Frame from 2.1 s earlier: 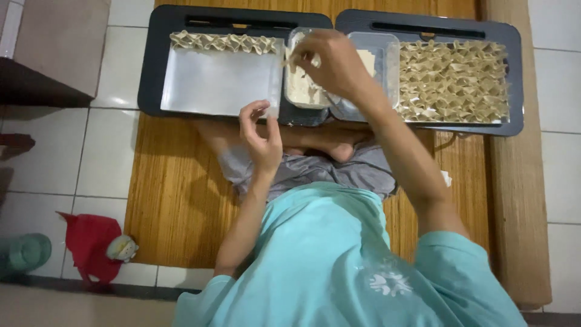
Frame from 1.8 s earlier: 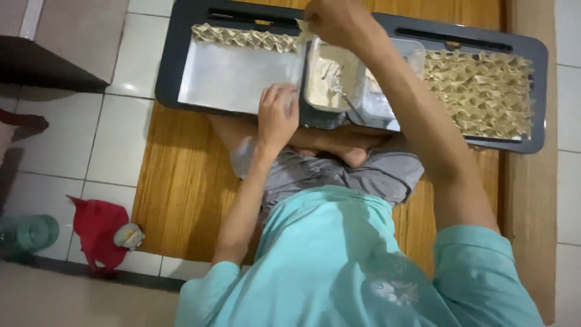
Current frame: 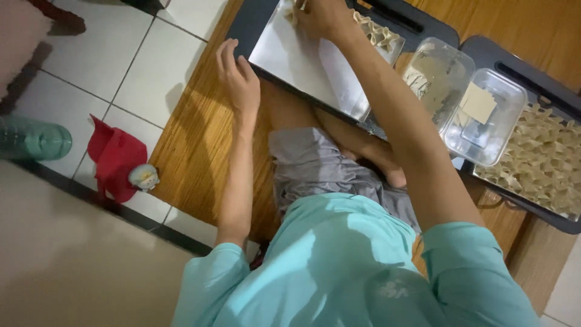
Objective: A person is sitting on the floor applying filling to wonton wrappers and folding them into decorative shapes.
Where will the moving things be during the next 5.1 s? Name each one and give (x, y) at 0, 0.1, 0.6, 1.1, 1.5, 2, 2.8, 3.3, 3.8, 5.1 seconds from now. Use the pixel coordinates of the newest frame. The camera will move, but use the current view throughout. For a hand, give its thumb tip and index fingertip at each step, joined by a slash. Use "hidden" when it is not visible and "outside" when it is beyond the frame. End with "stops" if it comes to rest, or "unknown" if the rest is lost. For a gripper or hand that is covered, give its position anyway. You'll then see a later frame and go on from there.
folded wonton: (293, 14) (291, 13) (290, 2) stops
square wonton wrapper: (478, 103) (478, 103) (478, 103) (478, 103) (478, 103) (478, 103) (471, 101) (491, 116) (410, 144) (386, 122)
metal fork: (435, 126) (435, 126) (435, 126) (435, 126) (435, 126) (435, 126) (435, 126) (435, 126) (435, 126) (447, 108)
left hand: (239, 55)/(239, 40) (241, 54)/(241, 41) (259, 57)/(262, 50) (264, 56)/(268, 51) (299, 40)/(298, 24) (384, 62)/(394, 55) (418, 129)/(432, 130) (432, 149)/(439, 139) (409, 140)/(415, 137) (385, 131)/(390, 107)
right hand: (298, 9)/(300, 12) (297, 8)/(300, 10) (295, 7)/(294, 6) outside outside/(449, 8) (517, 117)/(530, 104) (485, 111)/(486, 107) (511, 127)/(512, 127) (440, 153)/(442, 147) (457, 114)/(451, 109)

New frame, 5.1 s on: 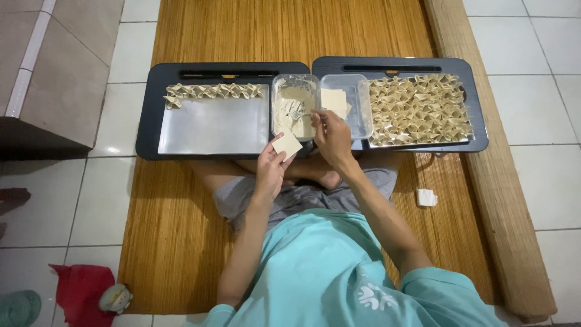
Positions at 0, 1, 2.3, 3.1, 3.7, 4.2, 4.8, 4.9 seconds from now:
square wonton wrapper: (287, 145) (284, 144) (283, 143) (284, 137) (279, 145) (280, 147) (277, 149) (272, 146)
metal fork: (309, 114) (309, 103) (327, 99) (323, 109) (323, 123) (333, 128) (347, 124) (364, 113)
left hand: (286, 153)/(281, 134) (284, 148)/(280, 134) (283, 146)/(279, 132) (271, 141)/(274, 127) (265, 148)/(270, 133) (267, 151)/(273, 135) (266, 151)/(272, 134) (261, 149)/(265, 131)
right hand: (315, 115)/(313, 113) (325, 89)/(323, 89) (350, 85)/(347, 90) (354, 93)/(347, 93) (354, 108)/(345, 110) (361, 120)/(355, 123) (378, 116)/(374, 118) (393, 110)/(389, 112)

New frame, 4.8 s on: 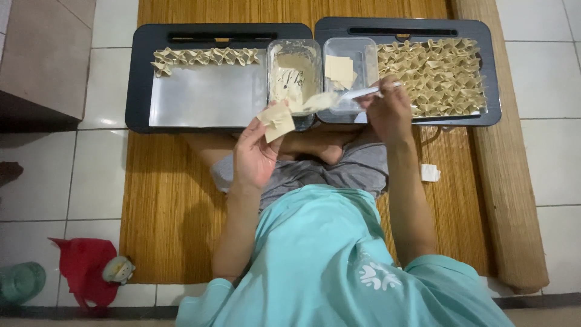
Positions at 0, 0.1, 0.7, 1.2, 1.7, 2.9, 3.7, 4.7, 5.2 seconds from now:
square wonton wrapper: (276, 122) (270, 118) (267, 115) (270, 114) (272, 112) (273, 112) (269, 108) (268, 109) (276, 120)
metal fork: (352, 94) (372, 82) (322, 75) (323, 57) (312, 65) (332, 51) (318, 79) (342, 58) (309, 99)
left hand: (264, 124)/(270, 105) (258, 122)/(263, 101) (257, 121)/(258, 104) (261, 119)/(263, 102) (262, 117)/(265, 102) (263, 117)/(266, 101) (262, 117)/(260, 97) (263, 118)/(260, 99) (266, 131)/(260, 106)
right hand: (387, 86)/(382, 87) (404, 79)/(399, 81) (335, 62)/(326, 71) (338, 39)/(329, 48) (331, 34)/(322, 53) (370, 20)/(353, 35) (353, 58)/(336, 62) (400, 53)/(378, 55) (316, 112)/(314, 107)

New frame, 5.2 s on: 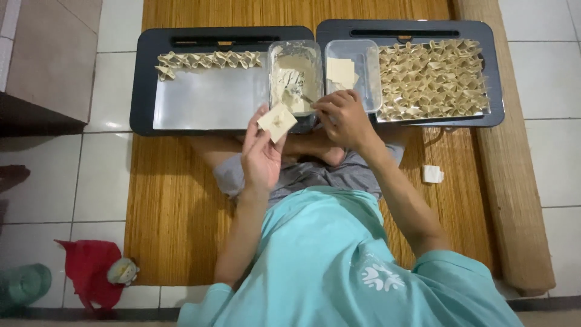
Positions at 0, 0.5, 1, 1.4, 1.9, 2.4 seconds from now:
square wonton wrapper: (277, 122) (294, 136) (308, 144) (309, 149) (307, 152) (307, 159)
left hand: (267, 132)/(262, 108) (287, 147)/(282, 117) (305, 167)/(290, 134) (312, 167)/(288, 141) (313, 172)/(289, 142) (311, 169)/(296, 151)
right hand: (317, 113)/(315, 108) (310, 155)/(309, 128) (321, 139)/(321, 129) (324, 142)/(322, 133) (322, 143)/(320, 137) (320, 155)/(318, 151)

